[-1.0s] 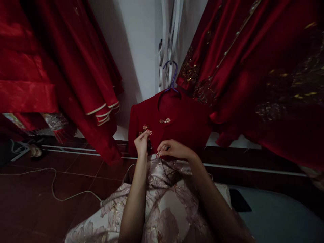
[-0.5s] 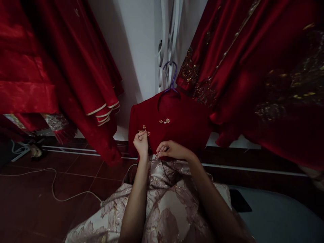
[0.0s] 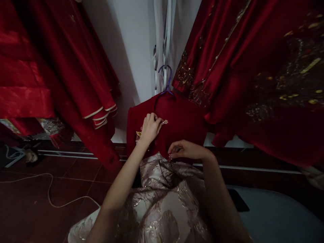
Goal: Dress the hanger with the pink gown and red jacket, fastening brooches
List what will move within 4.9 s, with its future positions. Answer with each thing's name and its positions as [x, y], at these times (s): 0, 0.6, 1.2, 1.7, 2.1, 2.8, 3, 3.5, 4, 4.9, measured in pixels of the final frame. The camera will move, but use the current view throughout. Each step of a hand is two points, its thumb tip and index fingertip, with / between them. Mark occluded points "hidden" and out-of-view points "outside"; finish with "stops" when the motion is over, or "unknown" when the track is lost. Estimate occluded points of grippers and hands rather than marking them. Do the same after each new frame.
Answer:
red jacket with brooches: [168, 128] [167, 135] [168, 110] [160, 120] [132, 156] stops
pink floral gown: [165, 199] [165, 199] [165, 199] [166, 184] [167, 181] [165, 184] [166, 186] [167, 186] [168, 187] [167, 183]
left hand: [164, 124]/[163, 121] [163, 124]/[168, 123] [139, 112]/[138, 101] [128, 124]/[129, 125] [141, 108]/[141, 109] [137, 132]/[133, 136] [167, 126]/[163, 129] [172, 143]/[167, 140] [183, 144]/[177, 143] [128, 126]/[129, 125]
right hand: [172, 158]/[169, 155] [172, 124]/[170, 122] [180, 109]/[185, 116] [201, 109]/[201, 112] [198, 110]/[197, 111] [206, 126]/[204, 128] [204, 126]/[203, 127] [221, 122]/[221, 123] [208, 112]/[208, 112] [203, 105]/[207, 109]

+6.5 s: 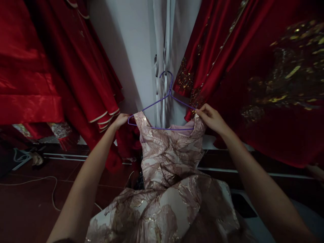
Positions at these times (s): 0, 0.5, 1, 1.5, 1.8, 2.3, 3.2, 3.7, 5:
red jacket with brooches: [128, 140] [141, 134] [137, 131] [158, 117] [171, 120] [174, 120] [176, 120] [179, 122] [168, 126]
left hand: [133, 118]/[133, 121] [162, 98]/[162, 96] [151, 99]/[150, 105] [145, 103]/[144, 102] [146, 104]/[143, 102] [148, 108]/[145, 105] [150, 109]/[148, 106] [149, 109]/[147, 106] [160, 135]/[159, 128]
right hand: [196, 111]/[200, 114] [196, 111]/[201, 117] [164, 120]/[159, 123] [171, 116]/[169, 109] [211, 115]/[209, 109] [221, 127]/[219, 121] unknown

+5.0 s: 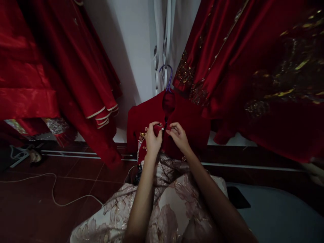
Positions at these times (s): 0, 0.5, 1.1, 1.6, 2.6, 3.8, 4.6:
left hand: [160, 131]/[159, 124] [161, 132]/[164, 130] [162, 134]/[165, 130] [162, 133]/[165, 130] [167, 132]/[168, 130] [164, 141]/[161, 127] [142, 134]/[143, 131]
right hand: [168, 131]/[171, 128] [169, 132]/[169, 128] [171, 130]/[170, 125] [171, 131]/[169, 126] [170, 131]/[168, 124] [181, 139]/[178, 126] [171, 152]/[168, 138]

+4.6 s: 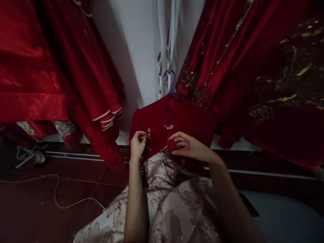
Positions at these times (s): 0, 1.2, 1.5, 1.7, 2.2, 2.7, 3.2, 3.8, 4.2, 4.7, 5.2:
left hand: [145, 137]/[146, 134] [151, 137]/[151, 134] [151, 138]/[152, 135] [150, 139]/[150, 134] [149, 150]/[151, 146] [152, 146]/[148, 145] [149, 149]/[148, 148] [148, 153]/[146, 149] [149, 156]/[150, 151] [150, 155]/[152, 152] [151, 153]/[151, 151]
right hand: [175, 155]/[171, 141] [155, 135]/[155, 129] [156, 135]/[155, 128] [162, 136]/[160, 132] [168, 154]/[167, 155] [165, 158]/[167, 156] [172, 156]/[171, 149] [157, 148]/[156, 147] [155, 151]/[153, 150] stops

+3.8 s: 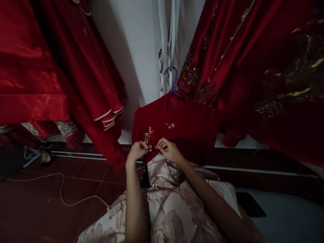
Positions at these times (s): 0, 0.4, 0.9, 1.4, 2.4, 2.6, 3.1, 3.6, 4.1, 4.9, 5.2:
left hand: [150, 152]/[148, 149] [151, 156]/[153, 150] [152, 154]/[154, 151] [153, 152]/[153, 150] [152, 155]/[153, 151] [154, 155]/[154, 152] [155, 152]/[152, 151] [156, 152]/[153, 149] [153, 135]/[154, 134] stops
right hand: [159, 148]/[158, 146] [157, 150]/[155, 149] [158, 150]/[156, 149] [156, 150]/[155, 149] [160, 151]/[159, 150] [157, 152]/[158, 150] [156, 151]/[157, 149] [156, 152]/[157, 150] [167, 161]/[165, 158] [160, 160]/[159, 158] [158, 160]/[158, 158]

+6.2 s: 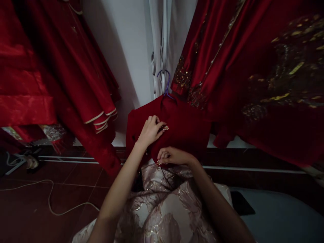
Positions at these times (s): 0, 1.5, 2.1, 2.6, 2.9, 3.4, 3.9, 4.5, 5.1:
red jacket with brooches: [169, 132] [169, 132] [169, 131] [169, 132] [170, 138] [169, 115] [130, 153] [134, 159] [134, 159]
pink floral gown: [165, 204] [165, 204] [165, 204] [165, 204] [165, 204] [165, 204] [167, 195] [167, 190] [165, 191]
left hand: [164, 131]/[166, 124] [165, 130]/[165, 127] [165, 129]/[165, 126] [166, 125]/[165, 125] [154, 122]/[156, 119] [135, 117]/[134, 108] [131, 141]/[128, 139] [142, 113]/[140, 117] [141, 133]/[136, 139]
right hand: [159, 164]/[159, 161] [174, 166]/[171, 163] [173, 166]/[171, 163] [166, 135]/[165, 135] [163, 112]/[177, 110] [193, 114]/[199, 119] [206, 117]/[204, 120] [206, 111]/[203, 113] [210, 130]/[204, 133]

